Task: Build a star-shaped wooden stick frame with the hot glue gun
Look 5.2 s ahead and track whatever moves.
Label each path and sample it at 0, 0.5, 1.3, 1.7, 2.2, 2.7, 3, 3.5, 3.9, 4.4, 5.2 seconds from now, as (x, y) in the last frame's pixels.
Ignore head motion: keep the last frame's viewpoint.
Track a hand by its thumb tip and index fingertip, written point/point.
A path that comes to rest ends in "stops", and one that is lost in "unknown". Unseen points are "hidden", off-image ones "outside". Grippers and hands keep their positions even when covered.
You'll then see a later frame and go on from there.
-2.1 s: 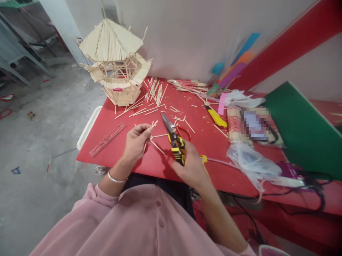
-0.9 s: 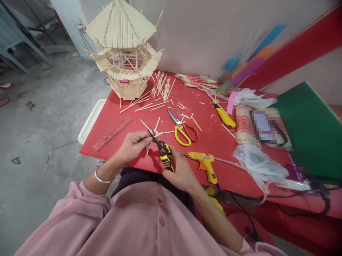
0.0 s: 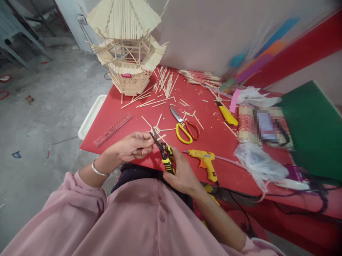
black and yellow cutting pliers: (165, 153) (166, 156) (169, 155) (168, 147) (164, 149) (208, 125) stops
yellow hot glue gun: (205, 159) (205, 159) (205, 159) (205, 159) (205, 159) (205, 159) (205, 159) (205, 159) (221, 158) (184, 127) (173, 123)
short wooden stick: (155, 141) (153, 135) (154, 132) (151, 123) (147, 114) (145, 108) stops
left hand: (158, 142)/(155, 149) (157, 136)/(151, 144) (159, 134)/(153, 141) (151, 116)/(151, 115) (162, 119)/(158, 118) (151, 124)/(152, 125) (153, 122)/(153, 124) (153, 122)/(153, 124) (153, 122)/(155, 124) (153, 121)/(153, 123) (151, 119)/(149, 121)
right hand: (167, 171)/(161, 149) (166, 175)/(160, 157) (172, 182)/(160, 161) (171, 165)/(161, 153) (164, 165)/(159, 155) (202, 131)/(211, 126) (202, 127)/(206, 121) (207, 162)/(211, 161) (209, 166)/(215, 169) (177, 135)/(183, 136) (171, 129)/(175, 126)

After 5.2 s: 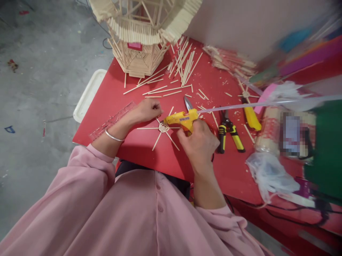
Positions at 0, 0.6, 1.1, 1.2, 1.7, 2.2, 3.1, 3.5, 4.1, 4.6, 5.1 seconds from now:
yellow hot glue gun: (185, 119) (186, 119) (185, 119) (186, 119) (187, 120) (193, 120) (191, 121) (199, 121) (200, 121) (197, 121) (195, 121)
left hand: (159, 113)/(157, 115) (159, 113)/(156, 115) (159, 114)/(158, 115) (159, 114)/(158, 116) (159, 114)/(158, 116) (159, 114)/(158, 116) (162, 117)/(161, 119) (163, 119)/(163, 122) (162, 120)/(161, 122) (161, 119)/(161, 122) (159, 119)/(160, 122)
right hand: (183, 128)/(188, 124) (184, 128)/(190, 125) (185, 128)/(190, 125) (185, 128)/(190, 125) (186, 128)/(191, 125) (190, 129)/(196, 126) (190, 129)/(194, 126) (194, 128)/(199, 128) (195, 129)/(201, 129) (192, 128)/(198, 129) (190, 128)/(195, 127)

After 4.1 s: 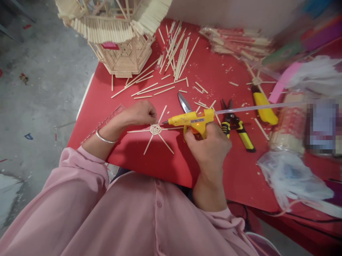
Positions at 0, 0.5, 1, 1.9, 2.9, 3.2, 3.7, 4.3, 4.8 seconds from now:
yellow hot glue gun: (196, 120) (192, 120) (190, 120) (185, 120) stops
right hand: (190, 130)/(197, 129) (187, 129)/(194, 129) (185, 128)/(191, 127) stops

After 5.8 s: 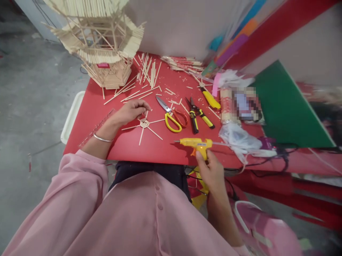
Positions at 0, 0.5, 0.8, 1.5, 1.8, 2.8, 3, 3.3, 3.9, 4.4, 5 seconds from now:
yellow hot glue gun: (199, 145) (194, 141) (191, 139) stops
left hand: (146, 112)/(149, 111) (157, 114)/(149, 118) (157, 113)/(151, 118) (156, 113)/(150, 119) (156, 114)/(148, 121) (119, 98)/(121, 101) (129, 106)/(130, 109) (138, 122)/(138, 119) (137, 120)/(140, 120) stops
right hand: (195, 151)/(199, 156) (179, 130)/(175, 128) (155, 115)/(151, 113) (155, 115)/(153, 116) (153, 117)/(150, 117) (138, 150)/(137, 152) (143, 144)/(141, 146) (154, 123)/(151, 120) (150, 122)/(147, 118) stops

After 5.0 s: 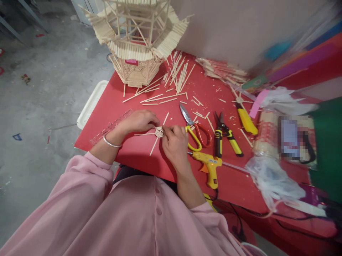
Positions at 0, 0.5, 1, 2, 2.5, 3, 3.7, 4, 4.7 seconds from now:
black and yellow cutting pliers: (222, 131) (222, 131) (222, 131) (222, 131) (222, 130) (259, 137) (161, 151) (179, 158) (181, 153)
short wooden stick: (150, 105) (150, 105) (150, 105) (153, 99) (151, 111) (150, 132) (143, 127) (148, 126) (151, 128)
left hand: (153, 124)/(157, 128) (153, 124)/(157, 127) (153, 124)/(157, 127) (152, 103)/(153, 103) (155, 113)/(155, 116) (146, 135)/(145, 138) (141, 128)/(140, 132) (146, 129)/(145, 133) (150, 130)/(150, 134)
right hand: (166, 132)/(162, 126) (166, 133)/(161, 127) (165, 132)/(162, 126) (211, 137)/(208, 134) (214, 138)/(226, 134) (211, 161)/(210, 141) (155, 170)/(166, 142) (172, 176)/(169, 146) (186, 170)/(169, 161)

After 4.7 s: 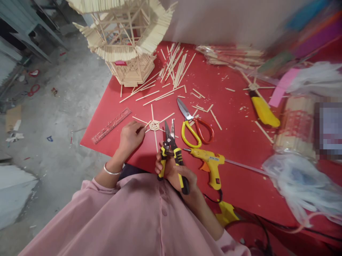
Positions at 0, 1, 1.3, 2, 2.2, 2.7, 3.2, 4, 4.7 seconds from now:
black and yellow cutting pliers: (170, 149) (169, 148) (169, 148) (167, 157) (166, 157) (170, 165) (168, 158) stops
scissors with yellow and red handles: (191, 121) (191, 121) (191, 121) (191, 121) (191, 121) (191, 121) (191, 121) (167, 163) (149, 167)
short wooden stick: (146, 126) (146, 127) (147, 126) (146, 128) (147, 129) (146, 140) (156, 151) (142, 155) hidden
left hand: (145, 127)/(146, 131) (145, 128)/(147, 127) (146, 127)/(147, 127) (144, 128)/(149, 127) (143, 132)/(149, 130) (149, 144)/(149, 142) (160, 153)/(159, 153) (146, 159)/(150, 156) (125, 171)/(130, 172)
right hand: (175, 167)/(161, 158) (176, 162)/(162, 153) (176, 161)/(160, 155) (157, 171)/(159, 146) (159, 169)/(172, 143) (168, 175)/(182, 155) (190, 146)/(196, 134) (157, 177)/(167, 154) (134, 183)/(144, 159)

